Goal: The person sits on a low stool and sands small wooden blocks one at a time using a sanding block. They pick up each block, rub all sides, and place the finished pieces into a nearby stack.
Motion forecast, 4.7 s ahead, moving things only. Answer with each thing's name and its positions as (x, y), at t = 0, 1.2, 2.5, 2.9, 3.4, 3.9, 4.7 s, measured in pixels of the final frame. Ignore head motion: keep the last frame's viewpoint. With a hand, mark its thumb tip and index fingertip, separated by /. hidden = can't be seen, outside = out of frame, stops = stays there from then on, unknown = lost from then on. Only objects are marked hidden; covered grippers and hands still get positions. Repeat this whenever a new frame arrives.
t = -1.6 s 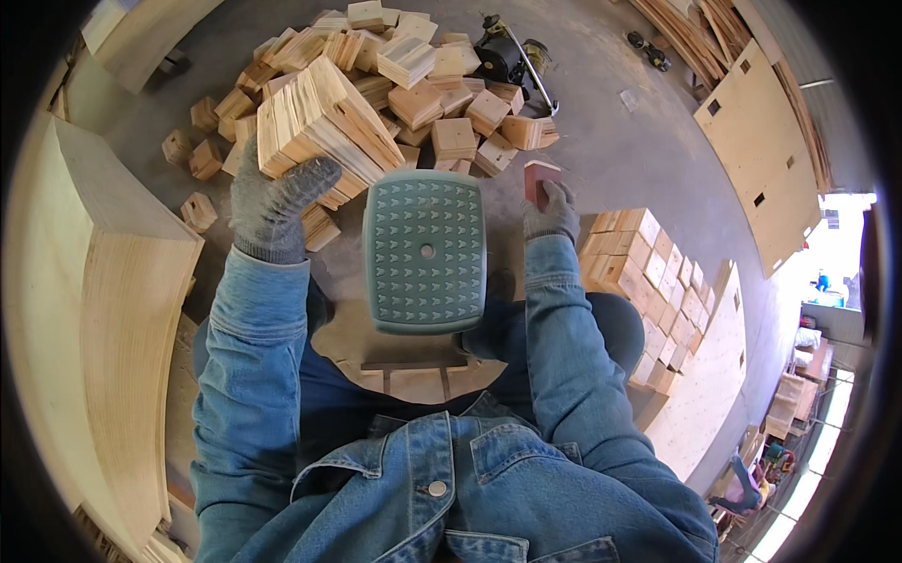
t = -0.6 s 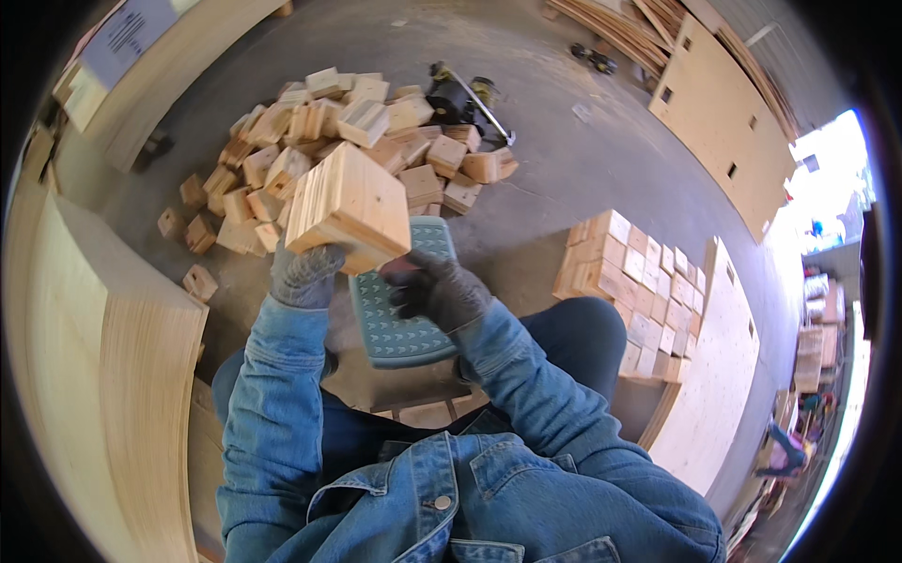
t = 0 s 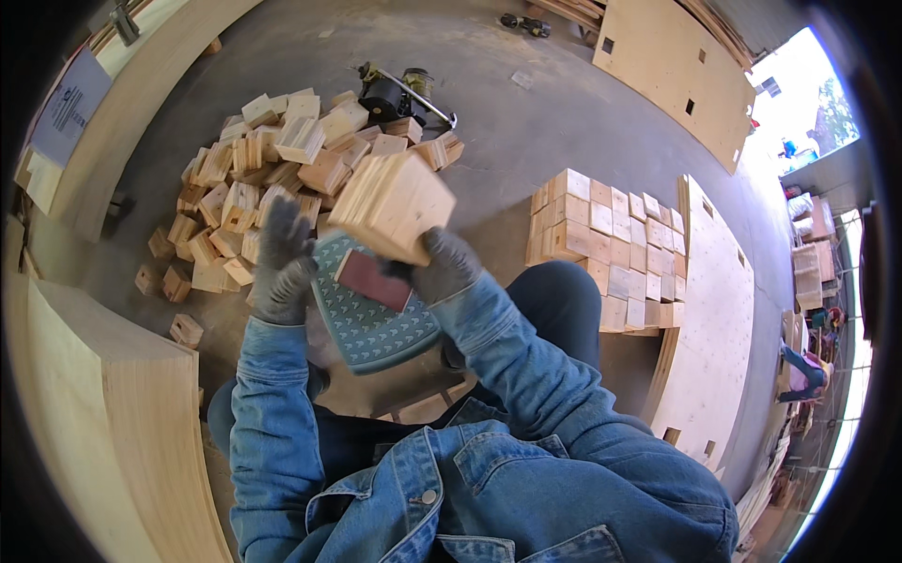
layered wooden block: (393, 207) (532, 302) (522, 312) hidden hidden hidden hidden
left hand: (311, 260)/(279, 201) (274, 296)/(263, 277) (269, 297)/(259, 275) (301, 290)/(289, 284) (296, 289)/(292, 290) (314, 289)/(282, 253) (263, 285)/(250, 283)
right hand: (432, 233)/(399, 208) (529, 306)/(523, 313) (510, 303)/(508, 310) (523, 342)/(524, 343) (568, 232)/(570, 227) (457, 206)/(453, 182) (463, 237)/(460, 215)

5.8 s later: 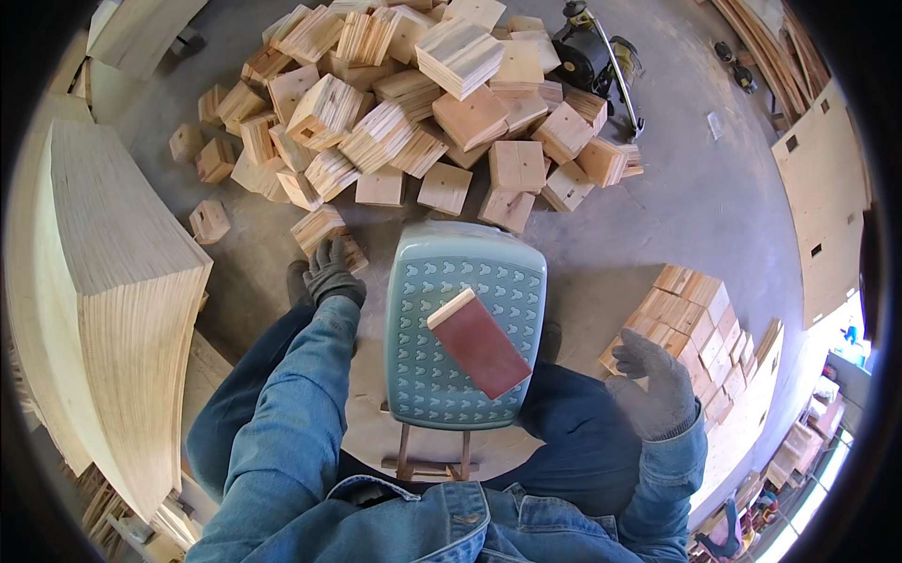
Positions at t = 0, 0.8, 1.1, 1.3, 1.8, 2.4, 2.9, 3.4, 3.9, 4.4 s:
red sanding block: (479, 343) (479, 343) (479, 343) (479, 343) (479, 343) (479, 343) (474, 316) (534, 320) (518, 376) (506, 365)
layered wooden block: (351, 255) (351, 255) (351, 255) (348, 260) (338, 274) (336, 280) (409, 347) (471, 352) (475, 344) (484, 343)
left hand: (355, 280)/(337, 238) (349, 276)/(344, 236) (348, 270)/(354, 242) (344, 277)/(340, 247) (342, 278)/(315, 259) (330, 281)/(283, 264) (424, 363)/(370, 327) (467, 380)/(443, 339) (474, 363)/(447, 297) (493, 362)/(477, 303)
right hand: (606, 387)/(625, 336) (611, 394)/(630, 340) (612, 394)/(631, 340) (611, 392)/(632, 339) (613, 384)/(632, 336) (527, 362)/(573, 286) (473, 354)/(504, 284) (517, 354)/(559, 301) (509, 408)/(552, 352) (499, 391)/(523, 348)

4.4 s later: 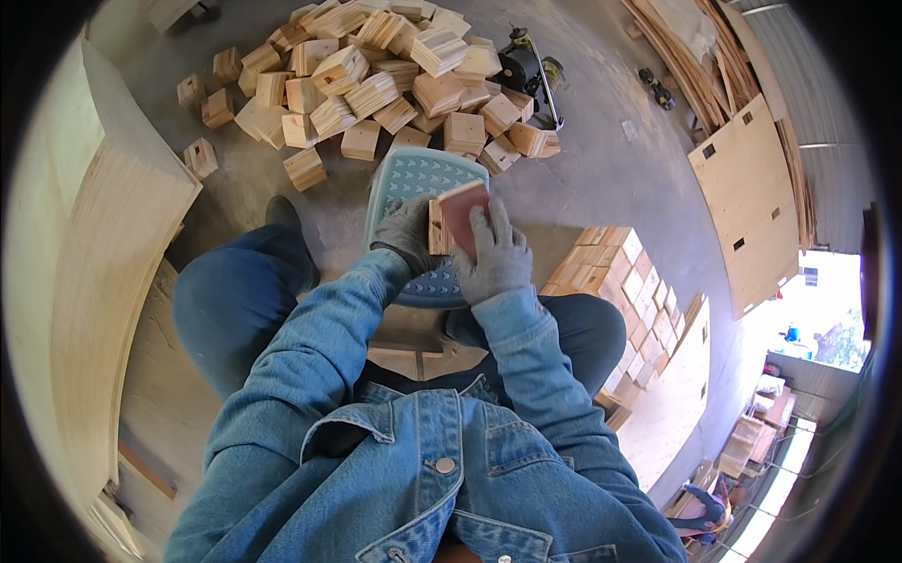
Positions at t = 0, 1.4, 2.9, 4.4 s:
red sanding block: (467, 218) (451, 261) (460, 243) (484, 179)
right hand: (460, 253)/(477, 211) (448, 301)/(452, 258) (452, 279)/(459, 236) (473, 209)/(488, 172)

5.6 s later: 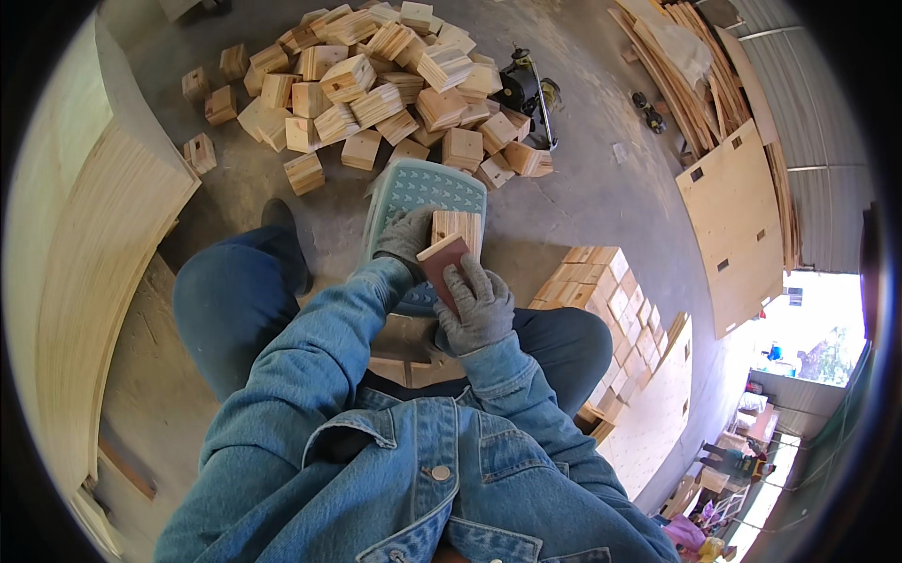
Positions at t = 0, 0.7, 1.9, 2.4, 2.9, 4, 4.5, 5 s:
red sanding block: (448, 270) (455, 268) (485, 255) (482, 258) (496, 240) (482, 242) (476, 210) (480, 205)
layered wooden block: (455, 232) (457, 232) (449, 235) (444, 235) (441, 216) (445, 220) stops
left hand: (445, 253)/(439, 210) (449, 257)/(441, 212) (435, 255)/(432, 195) (446, 250)/(426, 198) (438, 245)/(418, 180) (438, 247)/(425, 190) (438, 245)/(427, 193) (439, 247)/(431, 194)
right hand: (443, 306)/(449, 266) (450, 305)/(458, 264) (479, 262)/(495, 240) (473, 266)/(490, 244) (478, 265)/(505, 238) (482, 248)/(493, 227) (473, 220)/(486, 195) (475, 214)/(488, 190)

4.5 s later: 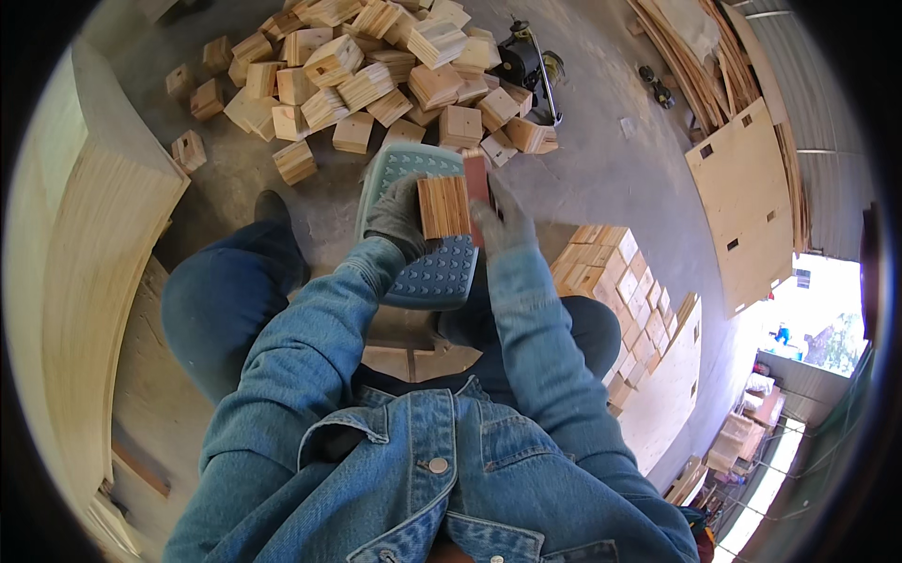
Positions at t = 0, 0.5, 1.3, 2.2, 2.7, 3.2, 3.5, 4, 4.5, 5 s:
red sanding block: (476, 194) (481, 189) (483, 198) (460, 184) (453, 242) (450, 156) (455, 239) (452, 153) (459, 244) (453, 166)
right hand: (473, 205)/(487, 178) (475, 199)/(489, 173) (469, 225)/(487, 188) (454, 221)/(458, 182) (446, 281)/(451, 242) (438, 192)/(449, 154) (446, 279)/(452, 240) (440, 187)/(447, 149) (450, 284)/(455, 247) (444, 203)/(453, 164)

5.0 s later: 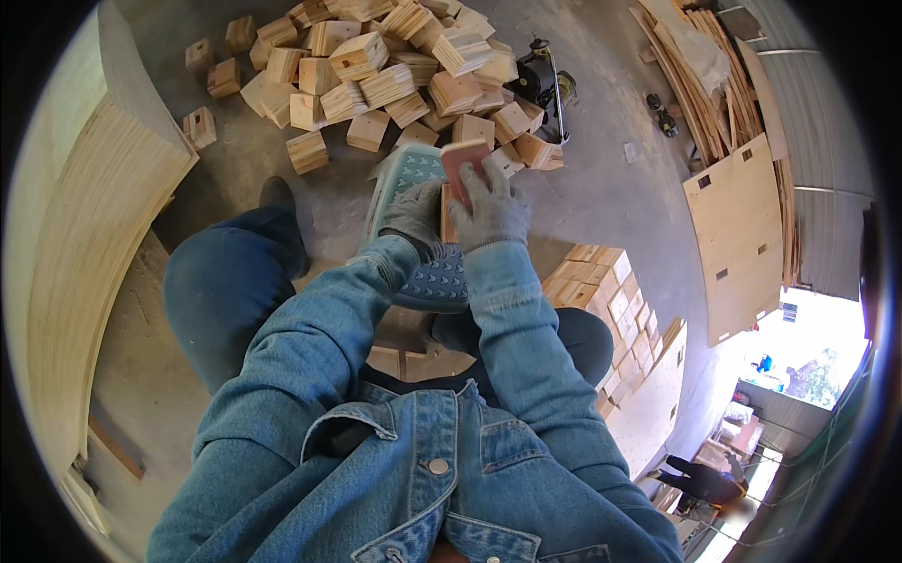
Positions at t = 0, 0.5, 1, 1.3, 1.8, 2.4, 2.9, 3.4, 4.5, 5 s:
red sanding block: (468, 173) (464, 208) (469, 248) (475, 225) (518, 229) (496, 247) (482, 257) (492, 257) (504, 246) (498, 235)
layered wooden block: (448, 217) (447, 218) (465, 204) (459, 209) (464, 214) (454, 222) (460, 231) (457, 230) (448, 222) (448, 222)
left hand: (454, 233)/(447, 183) (453, 236)/(448, 185) (454, 234)/(448, 183) (453, 237)/(447, 184) (454, 241)/(448, 186) (425, 262)/(416, 190) (429, 252)/(457, 191) (430, 246)/(458, 192) (416, 239)/(424, 171) (429, 238)/(408, 199)
right hand: (455, 208)/(467, 171) (456, 243)/(464, 206) (457, 284)/(466, 246) (463, 256)/(472, 221) (506, 234)/(527, 215) (507, 239)/(507, 229) (491, 250)/(490, 241) (505, 254)/(502, 244) (514, 242)/(511, 236) (505, 235)/(505, 226)

